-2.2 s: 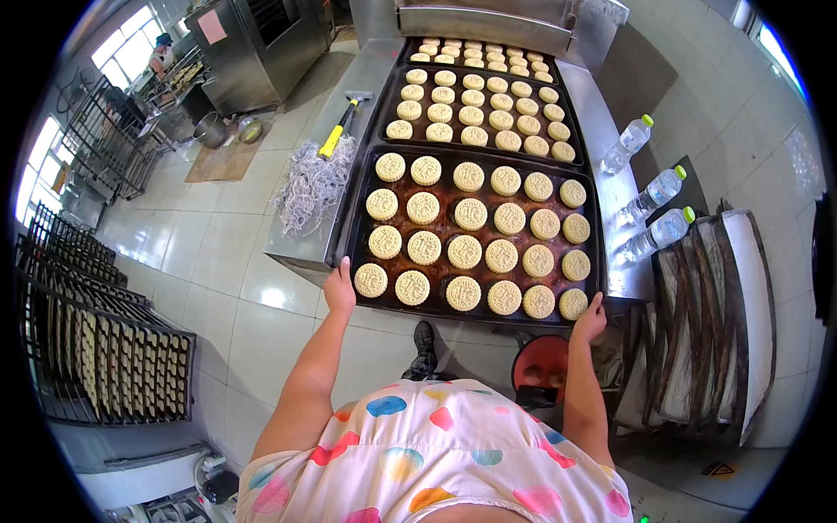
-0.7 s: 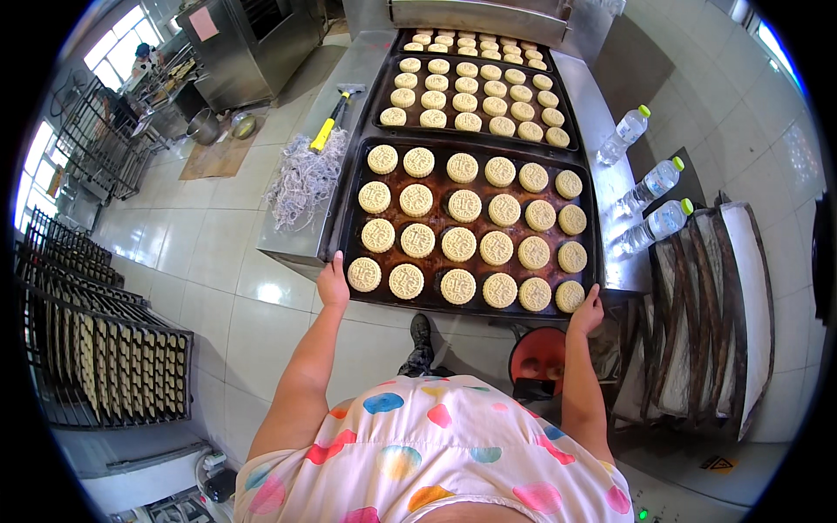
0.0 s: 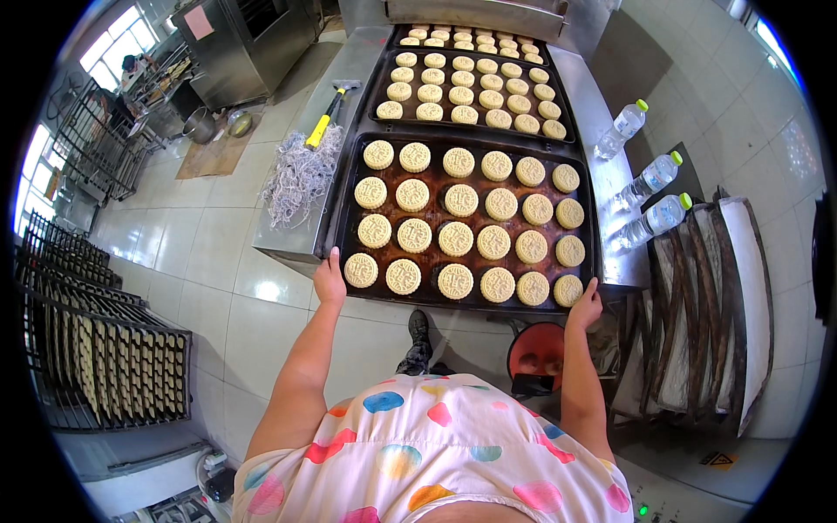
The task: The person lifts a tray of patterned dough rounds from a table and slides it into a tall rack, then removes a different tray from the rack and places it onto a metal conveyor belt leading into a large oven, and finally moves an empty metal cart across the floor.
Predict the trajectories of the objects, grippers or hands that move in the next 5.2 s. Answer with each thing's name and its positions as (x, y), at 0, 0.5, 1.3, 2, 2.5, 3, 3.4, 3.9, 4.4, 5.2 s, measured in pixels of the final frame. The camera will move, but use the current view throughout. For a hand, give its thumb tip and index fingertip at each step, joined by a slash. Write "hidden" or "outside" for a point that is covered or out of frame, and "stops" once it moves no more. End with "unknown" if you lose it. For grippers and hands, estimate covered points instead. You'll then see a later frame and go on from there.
black baking tray of patterned dough rounds: (459, 220) (459, 222) (460, 188) (475, 175) (484, 177) (488, 187) stops
left hand: (335, 249)/(335, 263) (326, 251)/(337, 258) (329, 237)/(353, 247) (332, 228)/(355, 238) (337, 222)/(357, 233) (370, 245)/(371, 245) (399, 297)/(400, 261) (399, 300)/(400, 260) (400, 300)/(399, 259) (405, 284)/(398, 258)
right hand: (594, 278)/(587, 290) (594, 279)/(586, 289) (580, 278)/(576, 279) (578, 271)/(576, 271) (578, 264)/(574, 265) (560, 268)/(560, 265) (523, 298)/(534, 273) (521, 305)/(530, 272) (519, 305)/(529, 272) (518, 282)/(525, 263)

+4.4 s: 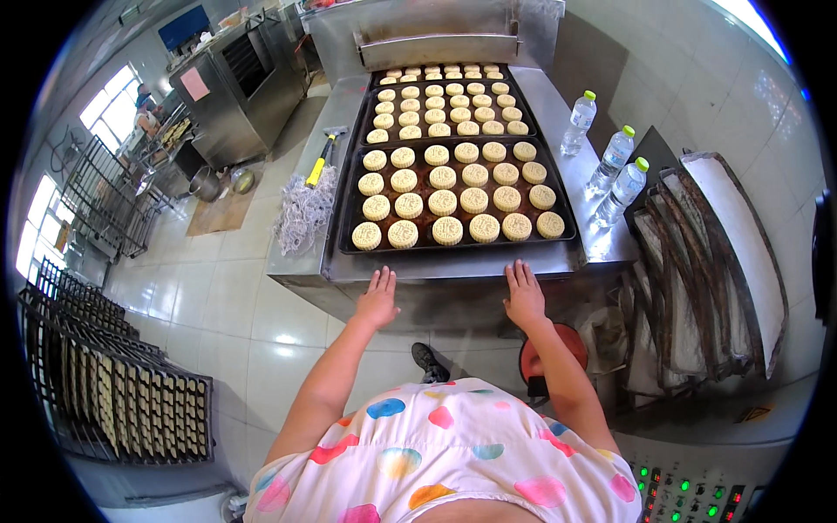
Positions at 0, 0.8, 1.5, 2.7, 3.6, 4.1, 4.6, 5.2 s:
left hand: (397, 309)/(392, 272) (401, 295)/(392, 272) (398, 284)/(397, 284) (397, 286)/(396, 285) (396, 288)/(395, 288) (396, 289)/(396, 289) stops
right hand: (508, 300)/(511, 267) (504, 279)/(508, 261) (504, 274)/(505, 256) (503, 276)/(505, 257) (501, 279)/(503, 260) (500, 280)/(502, 261) (499, 283)/(501, 264) (498, 286)/(499, 267)

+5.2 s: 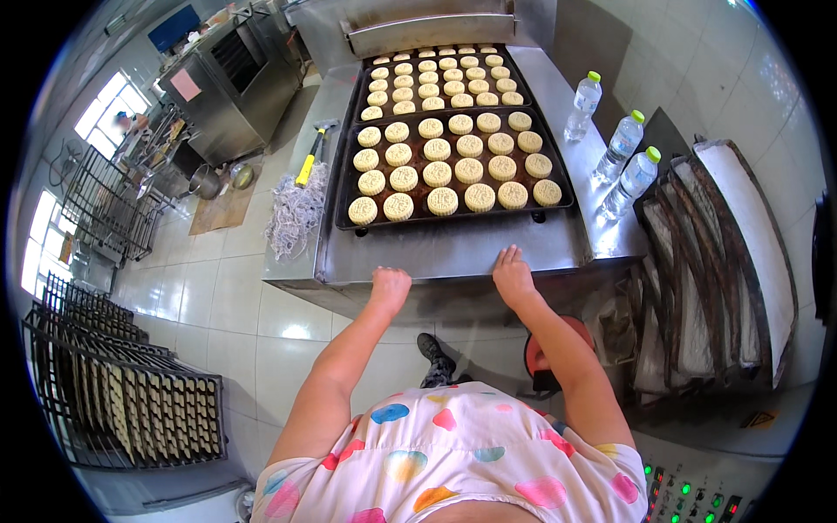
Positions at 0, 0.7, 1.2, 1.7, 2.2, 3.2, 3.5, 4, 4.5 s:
left hand: (397, 283)/(398, 283) (397, 284)/(396, 284) (396, 287)/(395, 287) (394, 289)/(393, 287) (390, 294)/(390, 291) (338, 429)/(339, 425) (279, 452)/(282, 451) (211, 442)/(216, 438) (127, 457)/(129, 454)
right hand: (506, 270)/(507, 250) (506, 272)/(505, 252) (504, 276)/(504, 255) (502, 277)/(504, 256) (502, 279)/(504, 259) (461, 324)/(465, 330) (345, 376)/(349, 370) (219, 376)/(225, 375) (118, 380)/(120, 379)

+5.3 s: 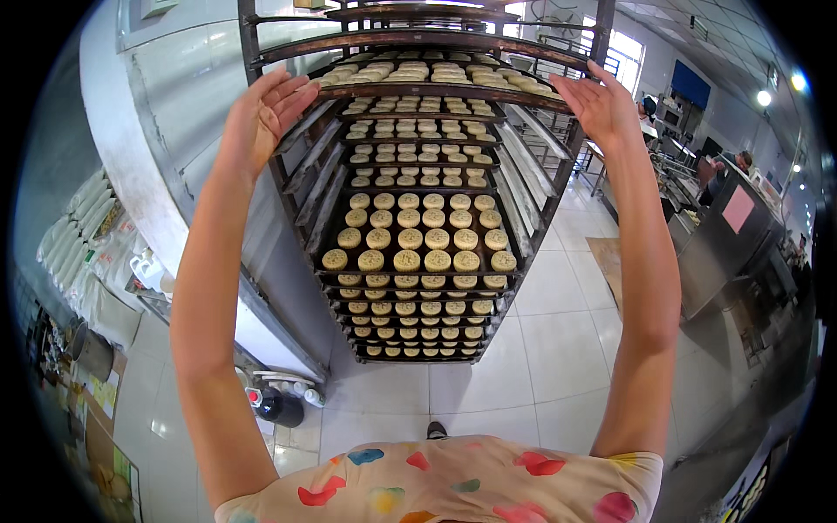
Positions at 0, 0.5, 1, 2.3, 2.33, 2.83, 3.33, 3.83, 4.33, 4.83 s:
black baking tray of patterned dough rounds: (421, 42) (431, 39) (432, 33) (579, 376) (581, 370) (522, 305) (517, 311) (563, 305) (564, 376) (554, 412)
left hand: (277, 67)/(297, 74) (311, 32)/(314, 43) (296, 25)/(303, 34) (482, 240)/(517, 267) (491, 234)/(524, 262) (517, 191)/(537, 221) (527, 217)/(542, 248) (512, 200)/(525, 223) (490, 239)/(496, 278) (482, 263)/(484, 294)
right hand: (590, 66)/(577, 77) (545, 39)/(531, 48) (561, 34)/(552, 39) outside outside outside outside outside outside (421, 518)/(407, 516)

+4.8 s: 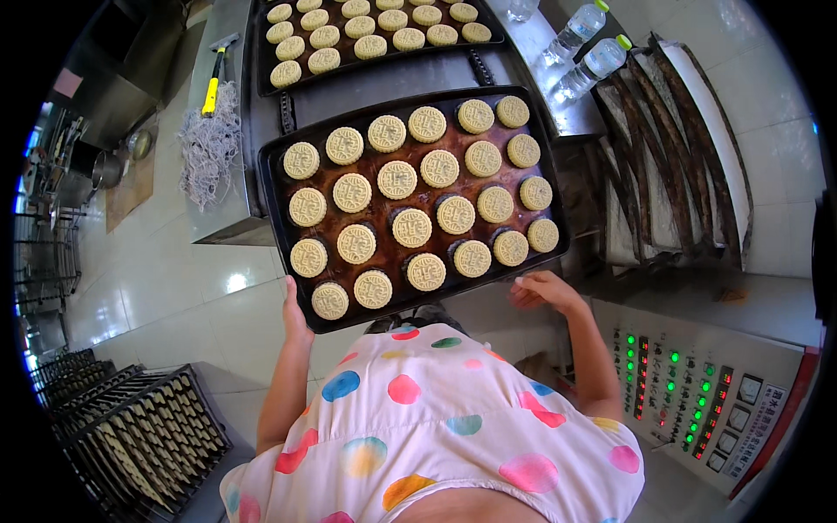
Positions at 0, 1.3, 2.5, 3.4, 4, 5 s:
black baking tray of patterned dough rounds: (418, 203) (406, 206) (415, 195) (404, 188) (404, 187) (407, 182)
left hand: (289, 278)/(311, 271) (283, 281)/(306, 276) (277, 271)/(295, 270) (279, 260)/(290, 277) (273, 258)/(287, 279) (266, 261)/(284, 282)
right hand: (521, 279)/(517, 286) (421, 129)/(432, 103) (559, 203)/(550, 212) (559, 200)/(551, 209) stops

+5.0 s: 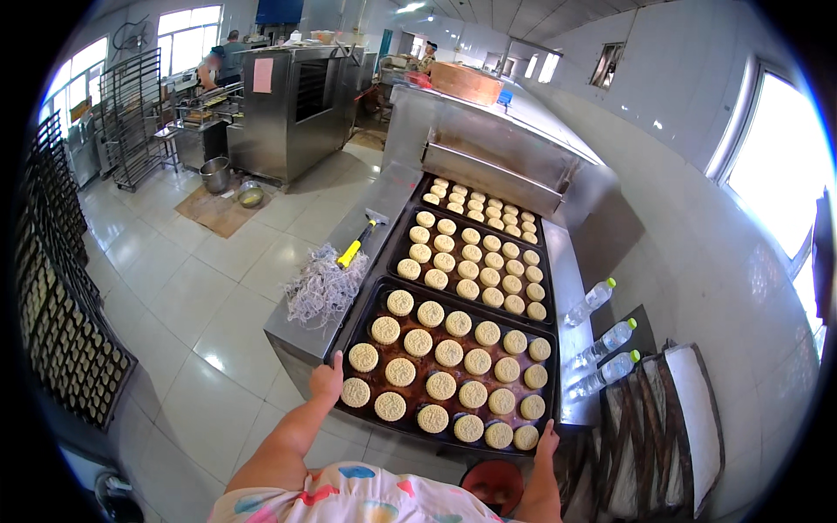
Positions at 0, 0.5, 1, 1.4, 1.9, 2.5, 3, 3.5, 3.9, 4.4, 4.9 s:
black baking tray of patterned dough rounds: (449, 367) (449, 369) (450, 372) (450, 372) (454, 372) (451, 373) (449, 371) (449, 368) (449, 361) (459, 349) (460, 346)
left hand: (338, 353)/(332, 377) (339, 354)/(332, 377) (337, 351)/(326, 376) (337, 351)/(326, 375) (334, 349)/(321, 373) (329, 347)/(316, 367) (332, 351)/(323, 374) (346, 393)/(355, 399) (347, 381)/(356, 386) (354, 361)/(361, 370) (355, 353)/(361, 364)
right hand: (551, 420)/(542, 430) (552, 420)/(543, 432) (546, 421)/(539, 432) (548, 420)/(539, 430) (548, 420)/(538, 430) (545, 422)/(535, 432) (549, 421)/(539, 434) (555, 439)/(538, 440) (556, 433)/(541, 432) (549, 413)/(535, 414) (526, 417)/(510, 425)

